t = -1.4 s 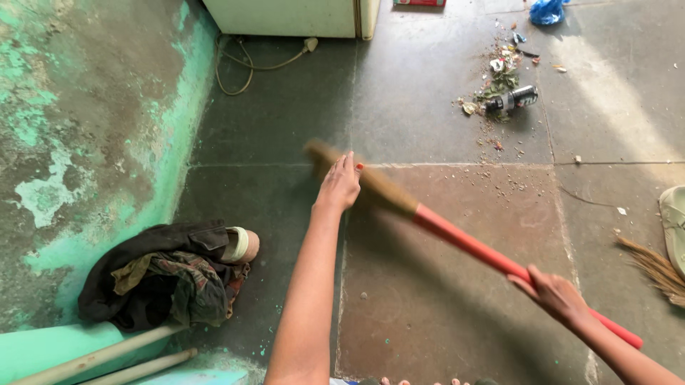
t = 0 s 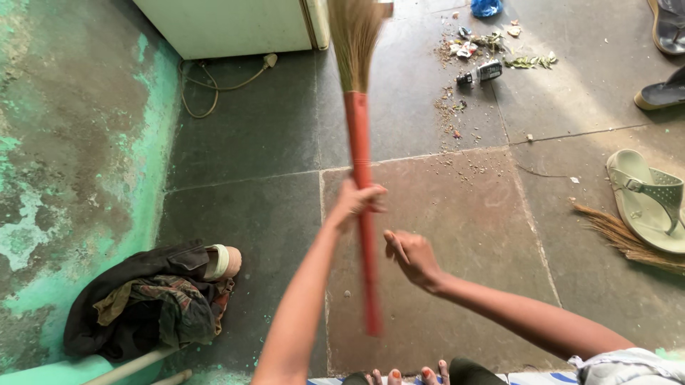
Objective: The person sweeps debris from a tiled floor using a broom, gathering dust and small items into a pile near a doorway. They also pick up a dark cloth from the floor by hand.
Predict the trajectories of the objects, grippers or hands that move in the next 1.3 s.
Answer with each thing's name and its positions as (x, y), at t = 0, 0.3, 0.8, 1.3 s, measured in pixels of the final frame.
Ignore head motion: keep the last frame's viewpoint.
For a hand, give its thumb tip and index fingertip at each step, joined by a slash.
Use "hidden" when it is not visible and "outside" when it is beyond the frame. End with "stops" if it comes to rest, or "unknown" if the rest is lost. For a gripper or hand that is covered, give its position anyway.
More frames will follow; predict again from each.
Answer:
grass broom with red handle: (358, 130) (352, 174) (382, 317) (417, 155)
left hand: (383, 188)/(373, 183) (324, 217)/(309, 204) (350, 322)/(340, 298) (415, 173)/(393, 176)
right hand: (389, 233)/(391, 254) (459, 156)/(446, 165) (522, 111)/(507, 129) (538, 100)/(520, 125)

